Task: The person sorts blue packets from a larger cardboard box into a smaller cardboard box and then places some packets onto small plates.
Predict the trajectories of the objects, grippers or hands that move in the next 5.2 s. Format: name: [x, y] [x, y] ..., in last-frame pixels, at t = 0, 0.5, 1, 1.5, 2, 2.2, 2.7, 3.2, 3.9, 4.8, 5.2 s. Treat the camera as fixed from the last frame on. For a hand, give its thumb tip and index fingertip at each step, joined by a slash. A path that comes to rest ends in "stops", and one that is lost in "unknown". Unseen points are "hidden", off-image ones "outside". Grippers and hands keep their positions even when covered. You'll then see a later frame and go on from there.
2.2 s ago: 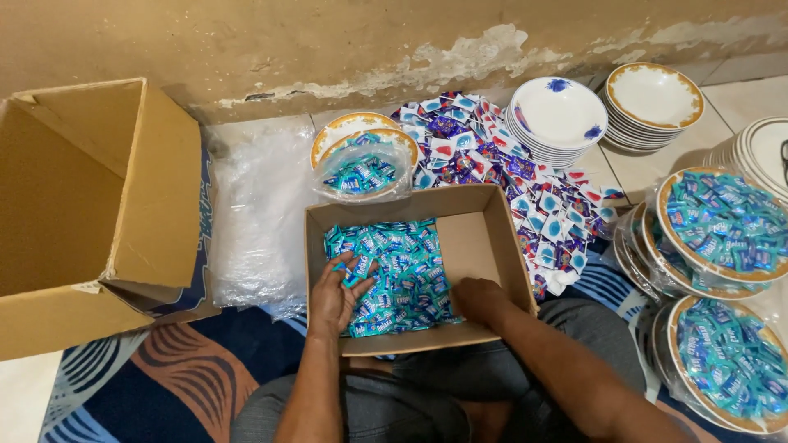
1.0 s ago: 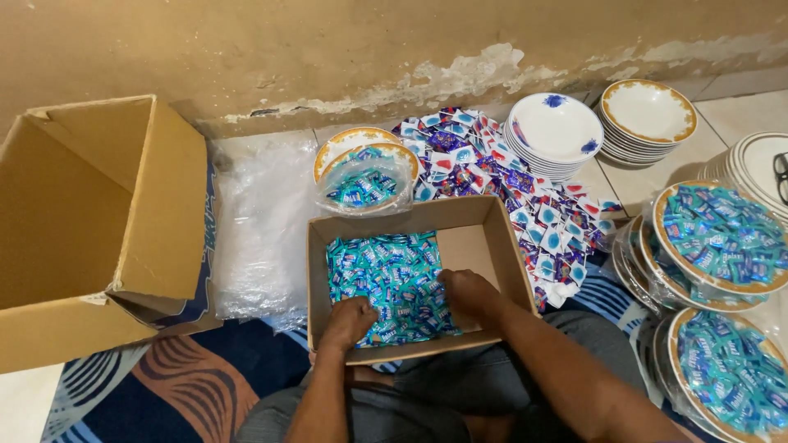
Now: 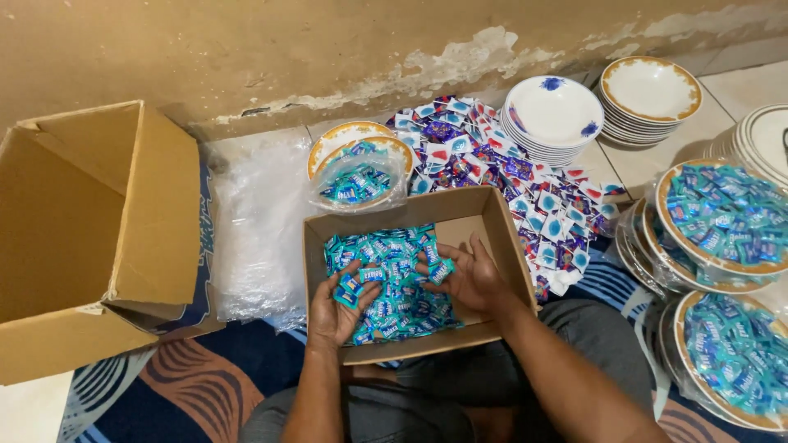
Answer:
handful of blue packets: [353, 285] [357, 298] [359, 309] [359, 308] [347, 295] [347, 293] [351, 294] [343, 258] hidden hidden hidden
handful of blue packets: [437, 267] [438, 286] [433, 298] [433, 300] [432, 301] [429, 290] [363, 197] hidden hidden hidden hidden
left hand: [334, 276]/[355, 261] [343, 278]/[359, 282] [349, 286]/[355, 292] [350, 285]/[355, 291] [349, 298]/[345, 283] [347, 297]/[345, 282] [344, 289]/[343, 283] [334, 255]/[336, 248] [378, 278]/[376, 283] [351, 291]/[359, 285] [383, 338]/[394, 328]
right hand: [477, 232]/[431, 246] [434, 269]/[431, 269] [427, 289]/[427, 289] [428, 294]/[430, 285] [427, 296]/[430, 286] [426, 294]/[425, 289] [379, 157]/[373, 179] [456, 283]/[449, 277] [442, 298]/[444, 295] [437, 334]/[424, 334] [427, 311]/[422, 311]

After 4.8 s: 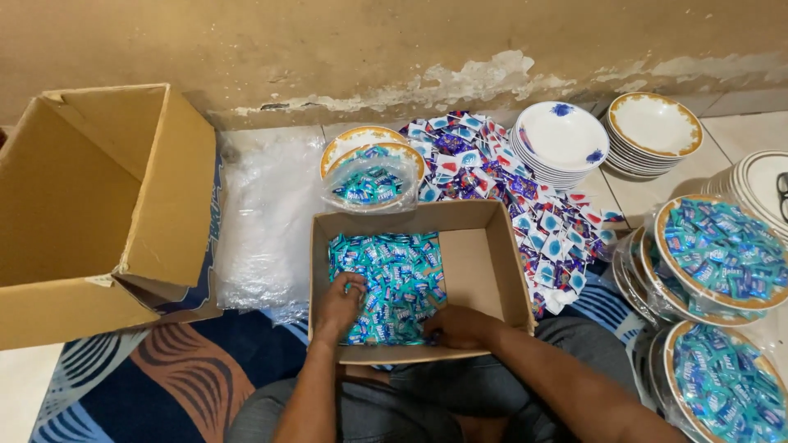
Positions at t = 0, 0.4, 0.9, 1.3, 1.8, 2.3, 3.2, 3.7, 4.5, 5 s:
handful of blue packets: hidden hidden hidden hidden [446, 310] [447, 297] [450, 275] [413, 319] hidden hidden
left hand: [355, 290]/[363, 284] [381, 340]/[392, 330] [384, 302]/[366, 313] [364, 291]/[362, 290] [363, 337]/[363, 337] [371, 300]/[367, 291] [311, 272]/[339, 266] [366, 298]/[359, 284] [345, 215]/[356, 221] [367, 330]/[367, 317]
right hand: [437, 338]/[423, 338] [430, 315]/[424, 314] [444, 335]/[438, 330] [438, 335]/[438, 333] [443, 295]/[440, 306] [439, 340]/[438, 336] [486, 242]/[439, 247] [416, 326]/[409, 318] [427, 218]/[412, 224] [435, 303]/[433, 302]

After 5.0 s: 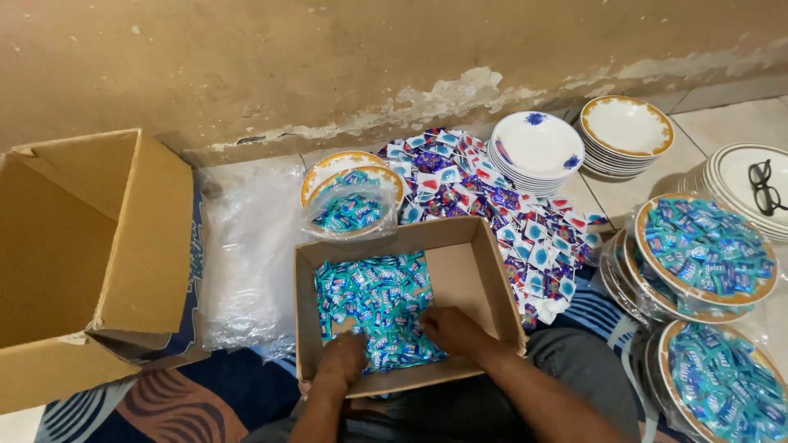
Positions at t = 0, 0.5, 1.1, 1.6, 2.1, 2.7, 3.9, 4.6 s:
handful of blue packets: hidden hidden hidden hidden [356, 324] [341, 316] [333, 220] hidden
left hand: [361, 360]/[360, 346] [343, 328]/[350, 314] [372, 347]/[357, 350] [359, 370]/[359, 366] [347, 312]/[353, 311] [317, 297]/[342, 293] [301, 188]/[321, 195] [302, 227]/[303, 229]
right hand: [427, 328]/[424, 327] [442, 357]/[429, 358] [432, 341]/[431, 334] [421, 372]/[426, 366] [425, 323]/[419, 331] [431, 342]/[429, 344] [381, 181]/[366, 196] [379, 211]/[389, 203]

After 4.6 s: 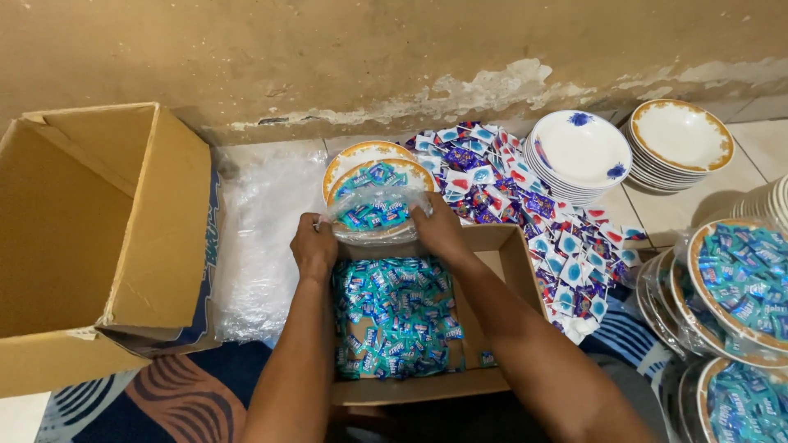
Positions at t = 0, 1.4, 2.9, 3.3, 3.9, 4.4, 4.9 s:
handful of blue packets: hidden hidden hidden hidden [371, 317] [361, 324] [356, 326]
left hand: [324, 219]/[324, 220] [383, 319]/[382, 321] [377, 337]/[370, 340] [377, 340]/[372, 339] [367, 314]/[370, 292] [359, 307]/[358, 299] [354, 308]/[354, 304]
right hand: [410, 208]/[419, 199] [435, 343]/[420, 319] [436, 338]/[437, 333] [462, 293]/[462, 310] [440, 335]/[433, 322] [457, 303]/[451, 313] [451, 350]/[453, 338]

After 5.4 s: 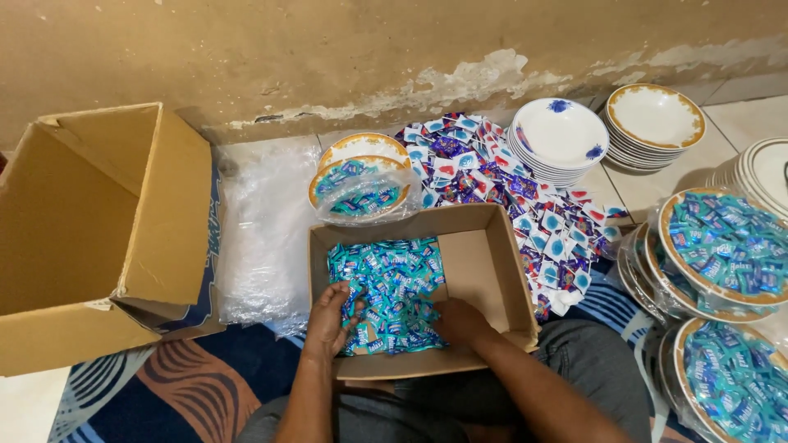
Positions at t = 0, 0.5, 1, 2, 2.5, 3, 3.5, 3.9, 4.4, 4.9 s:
handful of blue packets: [351, 304] [359, 251] [351, 193] hidden hidden hidden hidden hidden hidden hidden
handful of blue packets: hidden [407, 249] [380, 192] hidden hidden hidden hidden hidden hidden hidden
left hand: [346, 290]/[348, 285] [340, 229]/[349, 229] [318, 165]/[323, 187] [385, 297]/[392, 298] [363, 288]/[359, 291] [395, 344]/[398, 343] [384, 296]/[374, 303] [346, 277]/[362, 279] [350, 277]/[359, 286] [378, 295]/[368, 303]
right hand: [435, 319]/[436, 310] [405, 244]/[401, 242] [410, 151]/[396, 176] [438, 323]/[431, 311] [435, 328]/[432, 323] [439, 309]/[440, 307] [438, 341]/[442, 338] [435, 293]/[433, 290] [443, 339]/[427, 321] [450, 271]/[442, 281]

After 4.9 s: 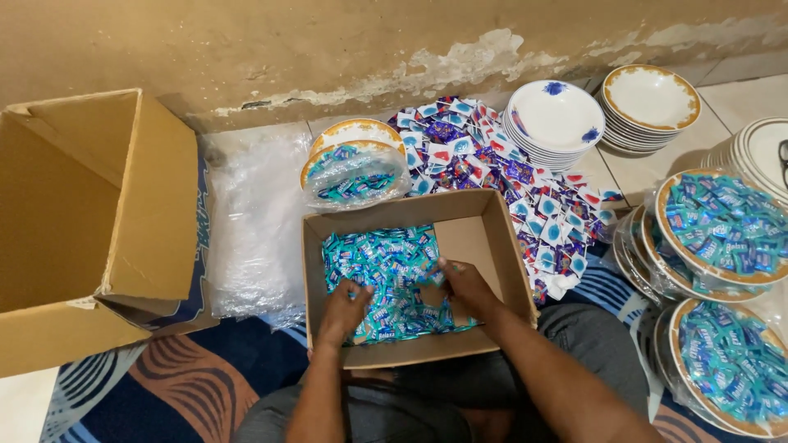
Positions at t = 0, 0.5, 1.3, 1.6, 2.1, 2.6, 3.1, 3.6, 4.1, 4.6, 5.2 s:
handful of blue packets: [356, 293] [360, 294] [367, 295] [345, 284] [336, 185] hidden hidden hidden hidden hidden hidden
handful of blue packets: [440, 273] [457, 269] [429, 304] [419, 285] [360, 183] hidden hidden hidden hidden hidden hidden
left hand: [369, 286]/[359, 295] [370, 338]/[384, 335] [365, 299]/[373, 281] [326, 264]/[340, 272] [313, 148]/[308, 161] [330, 189]/[294, 181] [311, 177]/[307, 179] [364, 303]/[363, 287] [381, 313]/[378, 307] [356, 300]/[371, 301] [371, 301]/[373, 305]
right hand: [441, 260]/[433, 271] [476, 241]/[434, 251] [434, 291]/[429, 296] [423, 256]/[410, 274] [382, 142]/[376, 170] [382, 180]/[396, 164] [398, 157]/[399, 155] [424, 230]/[418, 231] [427, 303]/[424, 300] [416, 333]/[416, 333] [424, 301]/[428, 307]

